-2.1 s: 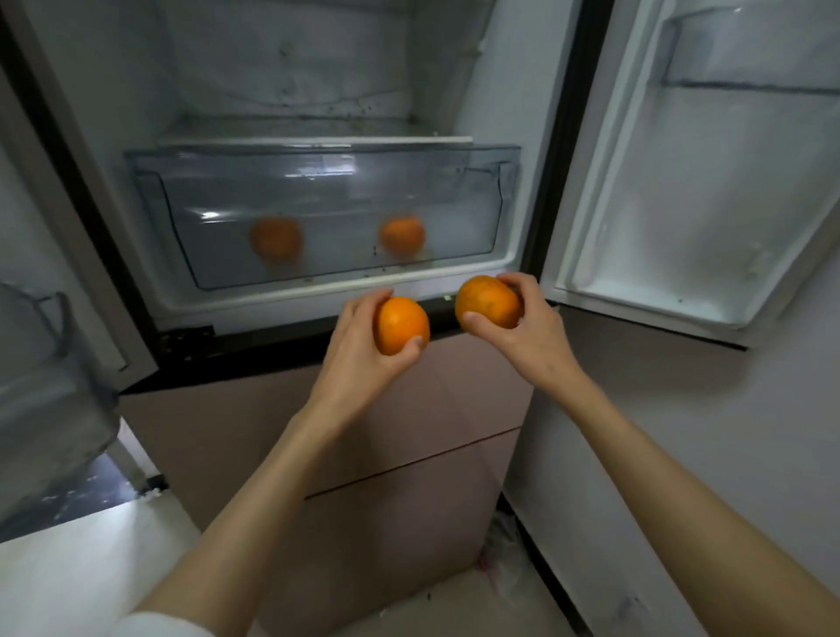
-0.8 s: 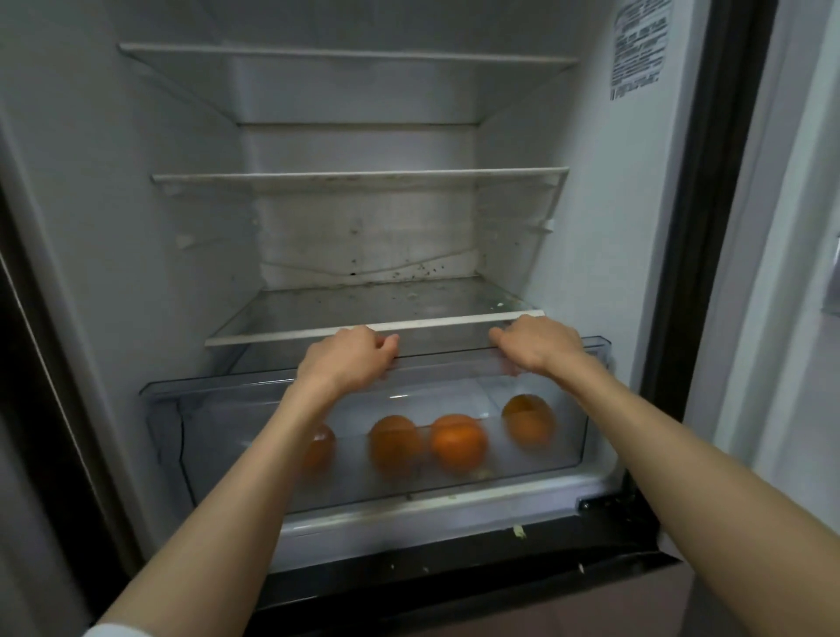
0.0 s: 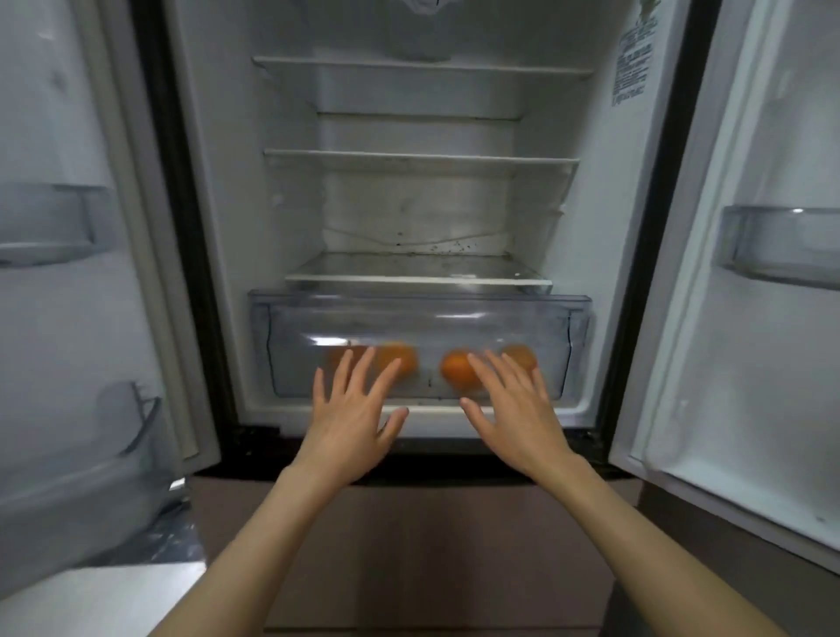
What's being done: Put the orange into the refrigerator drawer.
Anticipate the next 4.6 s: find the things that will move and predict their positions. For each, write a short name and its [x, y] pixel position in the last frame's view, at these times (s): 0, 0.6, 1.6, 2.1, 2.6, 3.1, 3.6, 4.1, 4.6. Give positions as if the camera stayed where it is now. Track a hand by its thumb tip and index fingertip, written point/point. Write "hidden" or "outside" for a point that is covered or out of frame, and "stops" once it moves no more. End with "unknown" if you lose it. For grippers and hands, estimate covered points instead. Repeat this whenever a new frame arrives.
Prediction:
left hand: [409, 402]/[396, 350] outside unknown
right hand: [461, 395]/[469, 348] outside unknown

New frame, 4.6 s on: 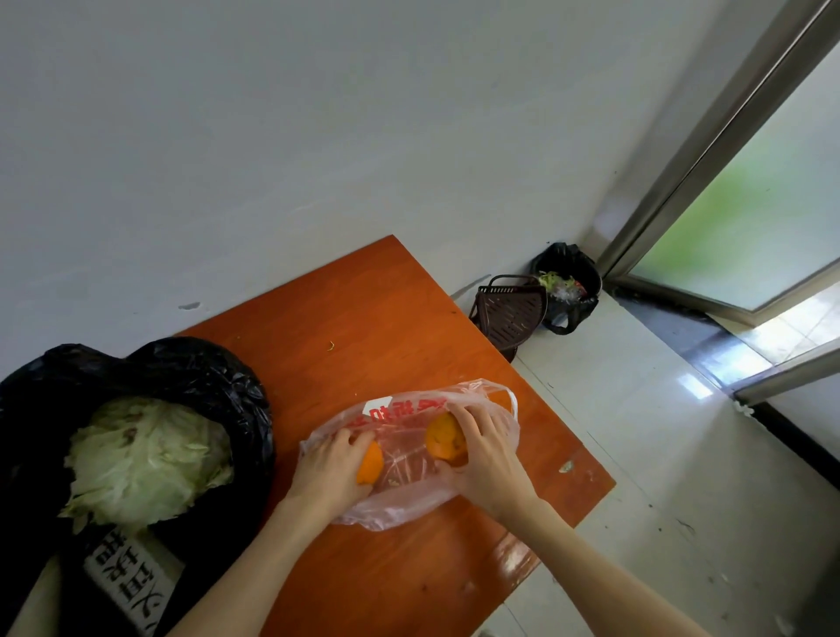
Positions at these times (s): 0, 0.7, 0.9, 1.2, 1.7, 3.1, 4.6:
orange: [365, 461] [580, 507] outside outside hidden hidden hidden
orange: [448, 436] [669, 532] outside outside hidden hidden hidden
clear plastic bag with red print: [409, 453] [492, 538] stops
left hand: [376, 479]/[375, 424] [597, 537]/[585, 445] outside/[798, 607] outside unknown
right hand: [426, 458]/[442, 396] [668, 534]/[711, 502] outside outside unknown

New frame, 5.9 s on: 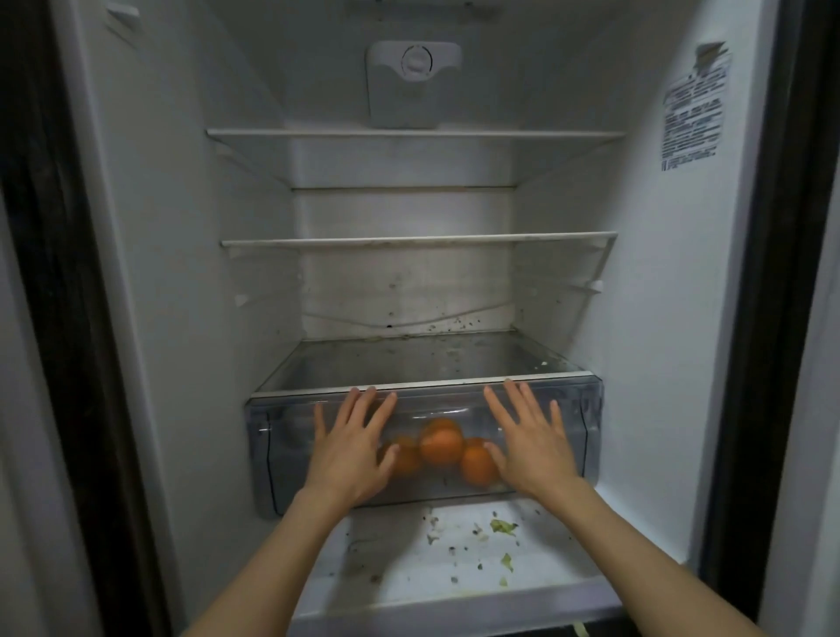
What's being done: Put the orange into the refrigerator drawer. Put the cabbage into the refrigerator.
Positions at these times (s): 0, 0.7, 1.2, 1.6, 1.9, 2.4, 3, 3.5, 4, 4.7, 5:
clear refrigerator drawer: [427, 444] [496, 504] [496, 504] hidden hidden hidden hidden hidden hidden hidden hidden
left hand: [400, 435]/[392, 385] outside unknown
right hand: [483, 433]/[488, 377] outside unknown

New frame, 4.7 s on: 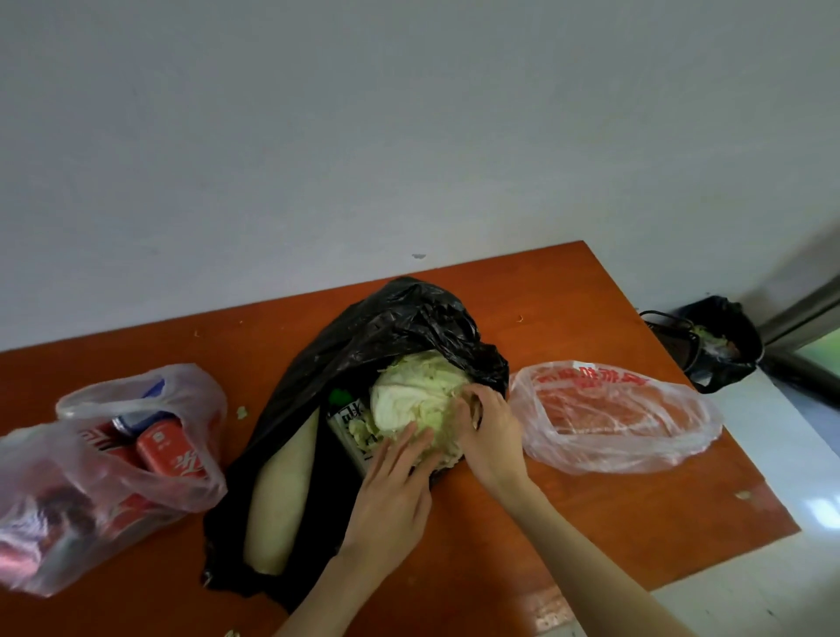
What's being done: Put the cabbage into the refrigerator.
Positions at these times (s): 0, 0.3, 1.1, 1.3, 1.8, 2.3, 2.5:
green cabbage: [420, 405] [425, 401] [442, 450] [452, 464] [462, 472] [464, 479] [457, 481]
black plastic bag: [354, 427] [354, 427] [371, 429] [369, 440] stops
left hand: [423, 479]/[438, 455] [427, 463]/[442, 436] [458, 463]/[451, 423] [471, 499]/[476, 457] [449, 466]/[436, 431] [464, 456]/[417, 441] [468, 470]/[421, 446]
right hand: [462, 397]/[463, 385] [444, 374]/[460, 343] [497, 395]/[492, 386] [491, 396]/[502, 429] [500, 437]/[504, 434] [506, 456]/[510, 466] [500, 460]/[505, 462]

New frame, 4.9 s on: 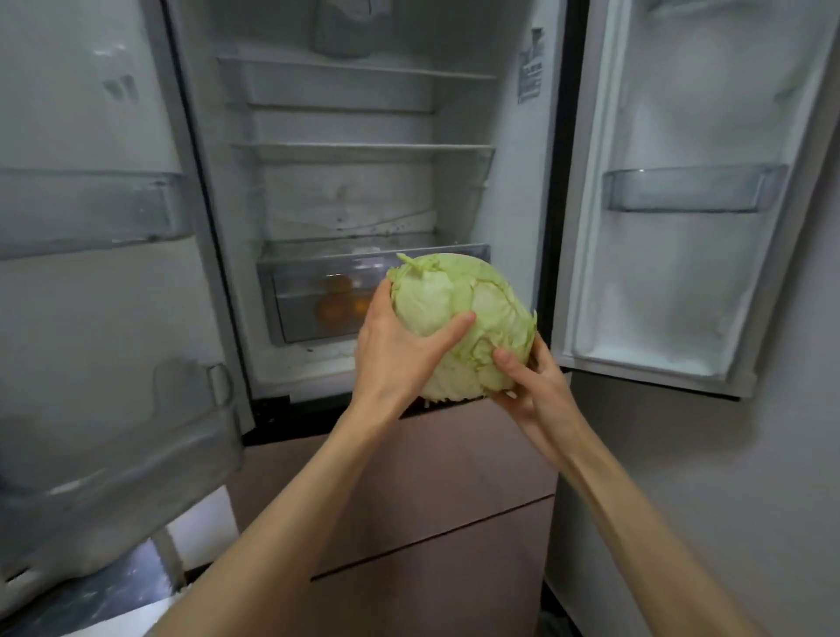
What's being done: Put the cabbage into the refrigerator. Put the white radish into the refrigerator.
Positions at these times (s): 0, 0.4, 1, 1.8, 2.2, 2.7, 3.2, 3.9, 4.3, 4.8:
green cabbage: [461, 326] [464, 237] [430, 205] [435, 210] [439, 209] [439, 207] [432, 212] [432, 212] hidden hidden
left hand: [475, 313]/[400, 265] [481, 206]/[425, 188] [432, 171]/[401, 177] [436, 188]/[418, 182] [442, 200]/[420, 178] [432, 202]/[417, 178] [448, 253]/[428, 215] [267, 615]/[183, 561] unknown
right hand: [489, 350]/[496, 318] [494, 236]/[490, 236] [438, 202]/[445, 201] [440, 199]/[454, 214] [449, 210]/[461, 207] [449, 213]/[467, 194] [454, 256]/[461, 217] [285, 619]/[271, 509] unknown

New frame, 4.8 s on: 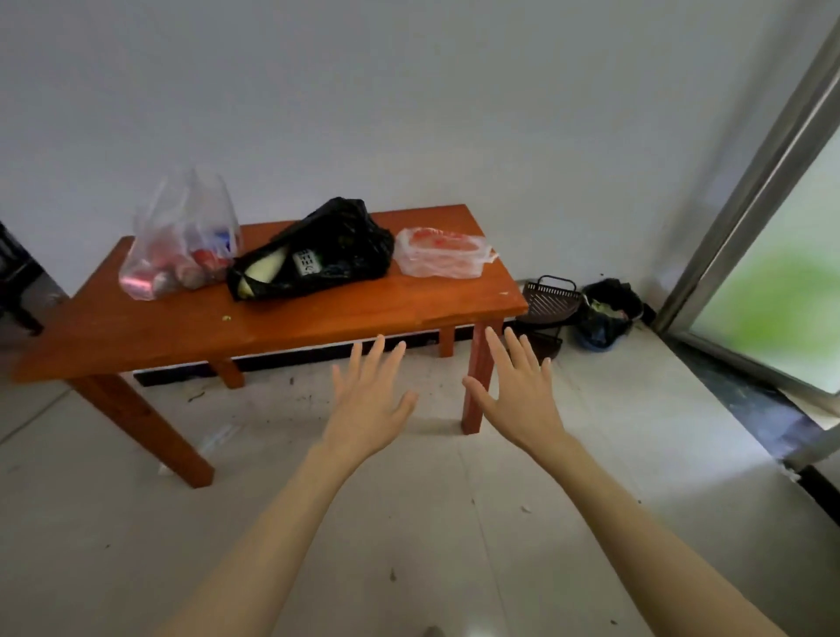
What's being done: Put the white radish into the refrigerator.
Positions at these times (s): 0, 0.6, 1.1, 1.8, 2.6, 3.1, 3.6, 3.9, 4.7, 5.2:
white radish: [262, 269] [262, 269] [262, 269] [261, 278] [280, 243] [300, 238] [384, 277] [494, 339] outside hidden
left hand: [414, 384]/[399, 335] [313, 278]/[302, 256] [240, 253]/[223, 251] [239, 282]/[243, 278] [245, 249]/[241, 238] [293, 223]/[302, 240] [385, 259]/[394, 260] [500, 327]/[511, 316] outside unknown
right hand: [465, 372]/[491, 323] [353, 272]/[367, 242] [281, 250]/[291, 250] [245, 269]/[266, 285] [269, 233]/[280, 251] [296, 230]/[310, 246] [368, 295]/[395, 302] [464, 369]/[491, 375] outside unknown

